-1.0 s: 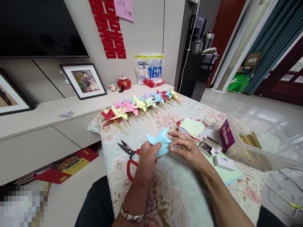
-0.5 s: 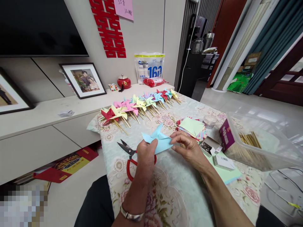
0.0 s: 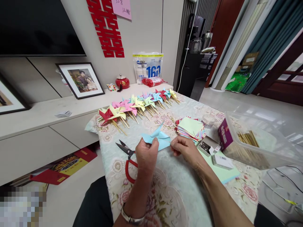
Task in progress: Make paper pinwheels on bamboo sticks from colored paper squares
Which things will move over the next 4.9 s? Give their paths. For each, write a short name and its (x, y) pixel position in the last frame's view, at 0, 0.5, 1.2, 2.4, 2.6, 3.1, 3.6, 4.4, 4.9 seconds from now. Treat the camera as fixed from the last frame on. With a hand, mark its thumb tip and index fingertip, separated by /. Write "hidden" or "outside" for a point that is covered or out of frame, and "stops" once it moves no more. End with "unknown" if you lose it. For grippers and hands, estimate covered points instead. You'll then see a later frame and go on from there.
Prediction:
right hand: (171, 145)/(173, 148) (173, 146)/(172, 148) (175, 147)/(172, 148) (173, 145)/(174, 147) (173, 145)/(175, 147) (173, 138)/(173, 146) (172, 142)/(175, 148) (171, 139)/(174, 148) (178, 140)/(175, 135)

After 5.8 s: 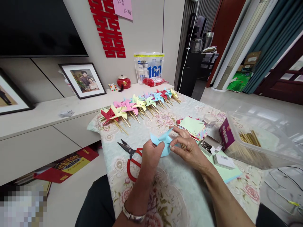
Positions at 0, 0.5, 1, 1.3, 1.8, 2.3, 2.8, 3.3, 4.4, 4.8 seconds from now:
light blue paper pinwheel: (162, 142) (165, 143) (165, 144) stops
left hand: (165, 143)/(165, 143) (167, 145)/(166, 146) (169, 146)/(169, 146) (169, 146)/(167, 148) (169, 147)/(167, 150) (170, 149)/(168, 151) (170, 148)/(167, 152) (169, 146)/(168, 148) (171, 147)/(170, 150) (171, 148)/(170, 149)

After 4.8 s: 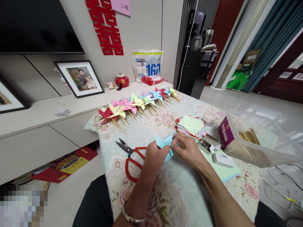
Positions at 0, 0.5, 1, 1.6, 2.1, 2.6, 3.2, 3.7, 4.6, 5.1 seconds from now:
left hand: (170, 147)/(169, 148) (167, 143)/(165, 145) (166, 142)/(164, 142) (166, 142)/(165, 142) (167, 142)/(165, 143) (167, 144)/(166, 145) (167, 143)/(166, 144) (166, 143)/(165, 144) (170, 141)/(171, 139) (167, 140)/(168, 140)
right hand: (173, 145)/(174, 149) (188, 130)/(187, 130) (210, 138)/(208, 143) (206, 143)/(203, 144) (205, 141)/(203, 144) (204, 140)/(203, 144) (207, 142)/(205, 146) (210, 139)/(209, 143) (175, 141)/(178, 144) (175, 143)/(175, 145)

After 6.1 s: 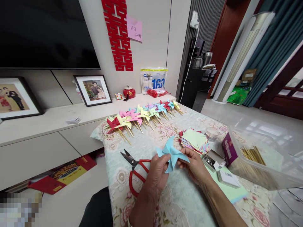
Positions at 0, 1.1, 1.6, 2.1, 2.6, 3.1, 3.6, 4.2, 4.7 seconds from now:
left hand: (174, 154)/(174, 157) (174, 154)/(173, 157) (174, 155)/(175, 158) (171, 153)/(170, 153) (172, 153)/(171, 155) (170, 152)/(169, 153) (172, 154)/(172, 149) (176, 157)/(177, 154) (175, 157)/(176, 156)

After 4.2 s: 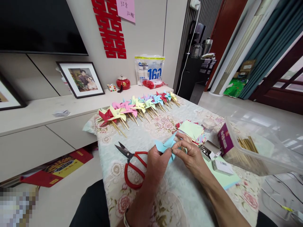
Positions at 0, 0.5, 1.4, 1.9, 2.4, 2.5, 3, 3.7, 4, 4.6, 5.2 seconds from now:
left hand: (172, 148)/(173, 146) (171, 149)/(172, 147) (172, 150)/(171, 152) (172, 149)/(172, 149) (171, 149)/(170, 148) (172, 149)/(170, 146) (172, 149)/(171, 148) stops
right hand: (172, 148)/(172, 152) (173, 147)/(174, 152) (173, 148)/(175, 153) (172, 148)/(176, 148) (172, 148)/(176, 149) (172, 148)/(176, 149) (172, 148)/(176, 149) (173, 149)/(176, 149) (172, 149)/(176, 149) (172, 147)/(177, 145) (173, 147)/(176, 132)

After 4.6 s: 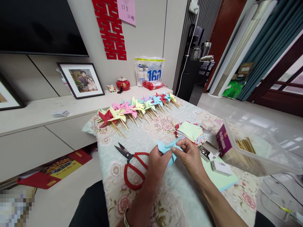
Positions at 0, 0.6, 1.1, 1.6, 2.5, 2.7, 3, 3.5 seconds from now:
light blue paper pinwheel: (169, 149) (168, 148) (170, 149) (170, 149) (171, 150) (170, 149) (174, 149) (203, 136)
left hand: (173, 150)/(171, 148) (172, 149)/(172, 148) (174, 151)/(172, 148) (174, 151)/(172, 148) (175, 151)/(176, 147) (174, 151)/(174, 148) (175, 148)/(175, 150) (178, 155)/(175, 155)
right hand: (171, 148)/(177, 146) (173, 147)/(176, 133) (172, 151)/(174, 136) (172, 151)/(172, 139) (172, 151)/(174, 147) (172, 150)/(176, 151) (176, 149)/(180, 152) (204, 136)/(201, 136)

